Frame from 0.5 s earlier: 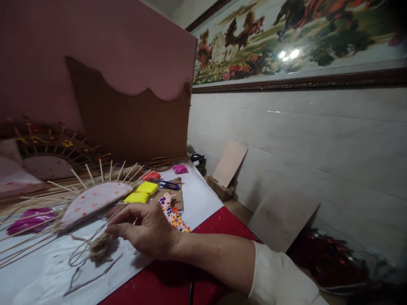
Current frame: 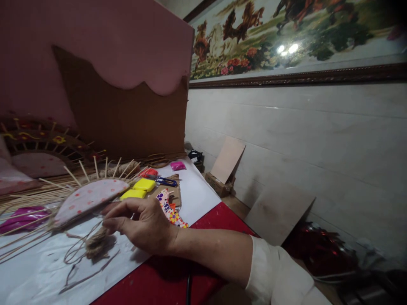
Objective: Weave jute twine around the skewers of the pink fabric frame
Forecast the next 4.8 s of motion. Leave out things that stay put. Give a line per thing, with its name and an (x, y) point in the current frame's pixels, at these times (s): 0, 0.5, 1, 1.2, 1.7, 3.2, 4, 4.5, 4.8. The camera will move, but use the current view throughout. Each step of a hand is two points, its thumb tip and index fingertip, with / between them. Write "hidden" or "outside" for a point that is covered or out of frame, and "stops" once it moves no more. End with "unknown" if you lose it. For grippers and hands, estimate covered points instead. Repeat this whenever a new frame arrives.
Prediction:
small bundle of jute twine: (97, 244) (78, 261) (88, 250) (86, 251) (85, 262) (70, 274) (73, 271) stops
right hand: (93, 227)/(101, 227) (98, 227)/(109, 224) (114, 206)/(104, 220) (112, 208)/(101, 224) (98, 229)/(99, 223) (94, 257)/(90, 257) (97, 258)/(93, 261) (96, 255)/(86, 259) (97, 258)/(96, 260)

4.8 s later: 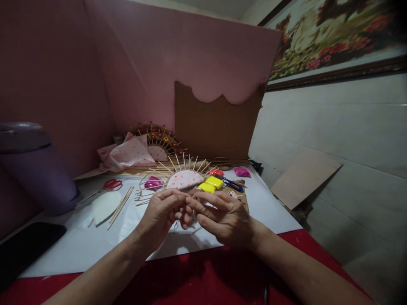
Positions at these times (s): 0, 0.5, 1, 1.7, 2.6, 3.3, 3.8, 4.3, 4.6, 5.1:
small bundle of jute twine: (192, 218) (192, 218) (192, 218) (187, 216) (176, 189) (158, 172) (191, 199) (185, 196) (196, 219) (194, 207)
left hand: (189, 197)/(188, 203) (188, 201)/(190, 202) (189, 198)/(189, 202) (191, 205)/(193, 204) (179, 188)/(177, 180) (159, 173)/(157, 166) (195, 201)/(185, 196) (185, 198)/(181, 198) (195, 221)/(196, 221) (194, 210)/(191, 210)
right hand: (202, 218)/(199, 219) (203, 217)/(197, 217) (203, 216)/(198, 217) (213, 202)/(202, 199) (194, 217)/(194, 212) (217, 182)/(215, 176) (193, 214)/(192, 210) (195, 219)/(195, 229) (201, 200)/(205, 210) (197, 209)/(201, 221)

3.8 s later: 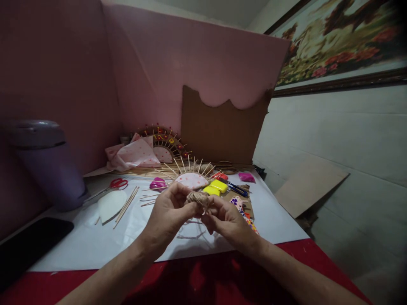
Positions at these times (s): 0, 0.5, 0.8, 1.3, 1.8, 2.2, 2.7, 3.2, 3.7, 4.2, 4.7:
small bundle of jute twine: (199, 201) (193, 198) (203, 222) (202, 210) (204, 208) (202, 209) (202, 203) (205, 231) (201, 232) (199, 208) (203, 230)
left hand: (204, 204)/(193, 198) (192, 200)/(188, 200) (202, 224)/(203, 224) (202, 212)/(199, 212) (206, 212)/(200, 215) (195, 216)/(199, 221) (203, 210)/(201, 211) (201, 230)/(198, 233) (198, 235)/(201, 233) (200, 210)/(197, 212) (197, 230)/(193, 232)
right hand: (201, 217)/(199, 212) (203, 222)/(202, 231) (208, 202)/(212, 213) (205, 212)/(207, 224) (205, 211)/(210, 221) (201, 240)/(209, 255) (205, 246)/(197, 254) (204, 221)/(207, 233) (210, 206)/(211, 212) (203, 221)/(205, 231) (203, 218)/(206, 225)

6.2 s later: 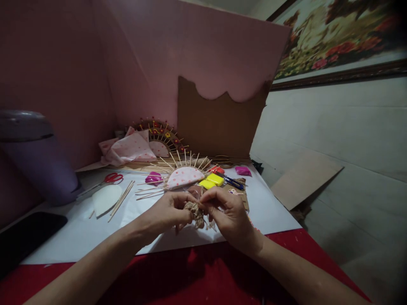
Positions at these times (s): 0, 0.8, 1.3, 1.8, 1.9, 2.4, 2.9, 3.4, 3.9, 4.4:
small bundle of jute twine: (195, 213) (193, 214) (193, 215) (194, 219) (194, 219) (194, 214) (191, 211) (193, 212) (194, 213) (193, 204)
left hand: (193, 219)/(200, 213) (193, 214)/(197, 218) (190, 213)/(194, 219) (194, 220)/(196, 230) (195, 219)/(196, 228) (194, 212)/(197, 220) (191, 212)/(194, 219) (195, 212)/(198, 217) (198, 210)/(199, 218) (199, 204)/(196, 197)
right hand: (202, 204)/(200, 205) (204, 211)/(197, 214) (204, 216)/(199, 218) (196, 213)/(203, 220) (197, 211)/(202, 216) (205, 213)/(201, 213) (203, 210)/(198, 212) (203, 213)/(202, 214) (201, 210)/(202, 210) (201, 204)/(201, 207)

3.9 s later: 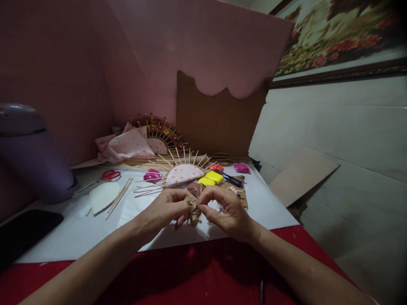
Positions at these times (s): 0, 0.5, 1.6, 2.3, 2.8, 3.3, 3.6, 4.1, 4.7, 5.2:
small bundle of jute twine: (193, 210) (192, 201) (194, 204) (192, 204) (193, 205) (191, 203) (193, 204) (160, 176) (122, 169) (123, 169)
left hand: (198, 207)/(199, 215) (199, 201)/(196, 194) (203, 205)/(196, 198) (201, 204)/(194, 197) (199, 205)/(197, 198) (195, 201)/(195, 196) (199, 204)/(196, 198) (164, 169)/(161, 166) (122, 159)/(121, 158) (165, 176)/(163, 179)
right hand: (201, 207)/(201, 208) (200, 202)/(201, 205) (200, 202)/(209, 196) (203, 206)/(199, 205) (202, 206)/(201, 208) (207, 201)/(206, 204) (207, 202)/(206, 206) (207, 193)/(205, 195) (230, 173)/(224, 175) (225, 169)/(226, 174)

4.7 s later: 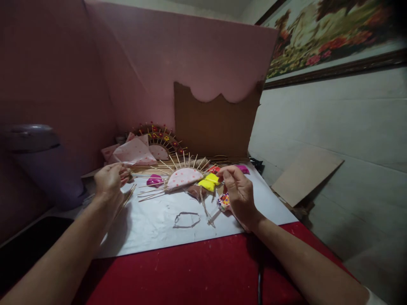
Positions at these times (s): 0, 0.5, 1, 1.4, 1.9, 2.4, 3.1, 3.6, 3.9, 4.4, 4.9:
pink fabric semicircle frame with skewers: (184, 177) (184, 177) (184, 177) (184, 177) (187, 175) (187, 168) (199, 169) (197, 175) (198, 174) (200, 174) (199, 178)
left hand: (126, 166)/(125, 166) (165, 181)/(164, 183) (154, 177)/(157, 177) (166, 186)/(168, 185) (179, 183)/(181, 174) (173, 178)/(178, 169) (176, 178)/(183, 172) (177, 179)/(185, 174) (177, 181)/(181, 172) (176, 181)/(188, 179) (181, 185)/(198, 181)
right hand: (224, 174)/(219, 177) (222, 171)/(223, 175) (219, 173)/(221, 178) (219, 175)/(220, 180) (218, 176)/(220, 181) (217, 176)/(219, 181) (213, 183)/(213, 185) (214, 180)/(214, 168) (216, 179)/(214, 172) (214, 179)/(214, 176) (212, 182)/(211, 179)

